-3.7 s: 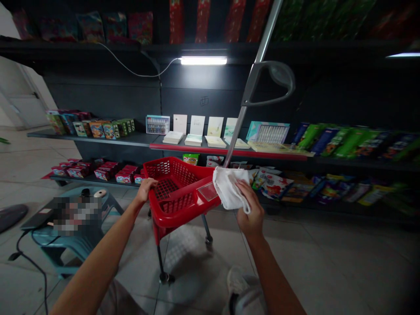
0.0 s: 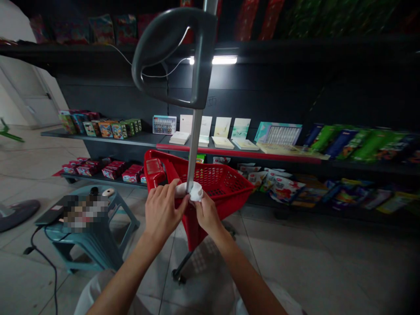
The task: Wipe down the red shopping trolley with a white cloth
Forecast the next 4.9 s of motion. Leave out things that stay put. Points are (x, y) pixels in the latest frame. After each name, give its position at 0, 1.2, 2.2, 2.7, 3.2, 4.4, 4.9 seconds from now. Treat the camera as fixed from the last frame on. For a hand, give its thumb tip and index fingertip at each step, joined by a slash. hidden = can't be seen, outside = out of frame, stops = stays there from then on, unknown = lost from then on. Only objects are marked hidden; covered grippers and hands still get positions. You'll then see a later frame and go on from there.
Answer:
red shopping trolley: (200, 192) (193, 191) (191, 190) (193, 187) (191, 189) (194, 188) (195, 182)
white cloth: (192, 190) (181, 187) (234, 187) (203, 184) (201, 185) (244, 191) (213, 191)
left hand: (186, 196)/(179, 182) (170, 192)/(165, 188) (164, 186)/(162, 178) (163, 186)/(163, 178) (163, 186)/(162, 175) (165, 186)/(165, 173) (168, 183)/(168, 172)
right hand: (195, 199)/(189, 193) (184, 198)/(178, 183) (234, 195)/(231, 184) (201, 192)/(197, 183) (199, 191)/(196, 182) (234, 198)/(241, 193) unknown

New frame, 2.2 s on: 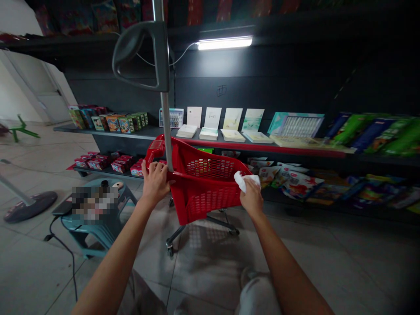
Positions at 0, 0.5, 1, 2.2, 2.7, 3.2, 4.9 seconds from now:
red shopping trolley: (200, 184) (202, 181) (200, 183) (204, 182) (204, 176) stops
white cloth: (245, 181) (212, 178) (210, 179) (256, 186) (222, 185) (186, 185) (191, 210)
left hand: (172, 180)/(170, 171) (171, 180)/(171, 172) (171, 180)/(170, 168) (173, 180)/(172, 166) (176, 177)/(176, 165) (177, 178)/(176, 165) (181, 179)/(176, 168)
right hand: (245, 189)/(241, 178) (210, 186)/(206, 177) (208, 185)/(205, 176) (244, 193)/(252, 187) unknown

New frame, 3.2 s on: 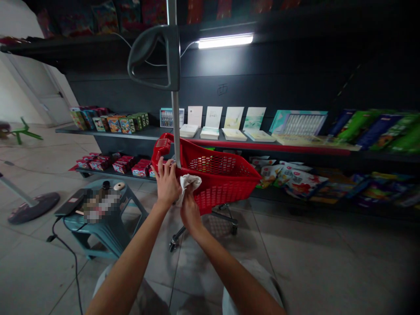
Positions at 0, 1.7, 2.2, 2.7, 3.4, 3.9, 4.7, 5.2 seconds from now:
white cloth: (188, 185) (194, 210) (203, 196) (213, 181) (225, 178) (250, 185) (252, 188) (250, 189)
left hand: (180, 178)/(179, 165) (184, 179)/(178, 167) (187, 179)/(182, 167) (186, 179)/(181, 166) (178, 177)/(176, 165) (168, 172)/(167, 162) (162, 171)/(164, 161) (162, 169)/(163, 158)
right hand: (186, 201)/(184, 184) (182, 206)/(185, 203) unknown

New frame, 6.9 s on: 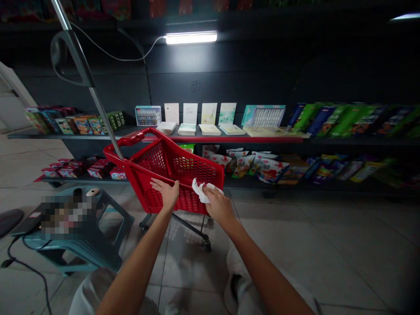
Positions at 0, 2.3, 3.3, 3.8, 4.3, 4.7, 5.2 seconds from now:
red shopping trolley: (169, 175) (169, 181) (183, 187) (191, 189) (192, 190) (188, 188) (186, 187)
white cloth: (205, 191) (207, 221) (222, 185) (218, 183) (216, 186) (210, 185) (226, 179)
left hand: (177, 181)/(153, 179) (161, 185)/(141, 180) unknown
right hand: (208, 199)/(201, 190) (205, 216)/(201, 216) (230, 192)/(226, 181) (225, 191)/(222, 178) (223, 196)/(219, 178) (217, 197)/(210, 179) (226, 179)/(226, 176)

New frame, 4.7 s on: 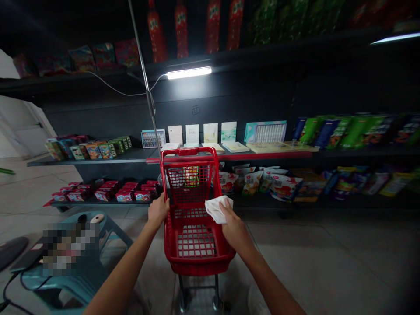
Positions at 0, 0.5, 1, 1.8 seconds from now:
red shopping trolley: (195, 213) (193, 211) (193, 212) (186, 208)
white cloth: (218, 208) (235, 201) (242, 191) (179, 164)
left hand: (169, 199)/(167, 195) (171, 206)/(168, 191) (176, 215)/(177, 206) (179, 215)/(180, 212)
right hand: (226, 223)/(218, 202) (235, 201)/(235, 198) (239, 192)/(242, 189) (178, 174)/(174, 164)

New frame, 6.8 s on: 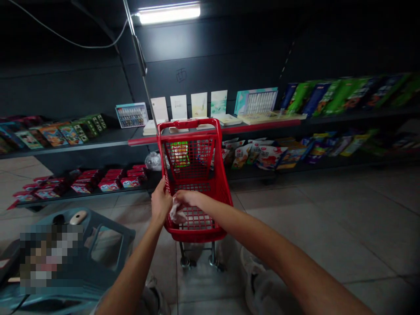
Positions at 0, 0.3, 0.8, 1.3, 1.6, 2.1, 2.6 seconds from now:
white cloth: (177, 213) (171, 181) (187, 199) (207, 220) (185, 221) (200, 207) (213, 195)
right hand: (165, 196)/(167, 195) (170, 184)/(166, 185) unknown

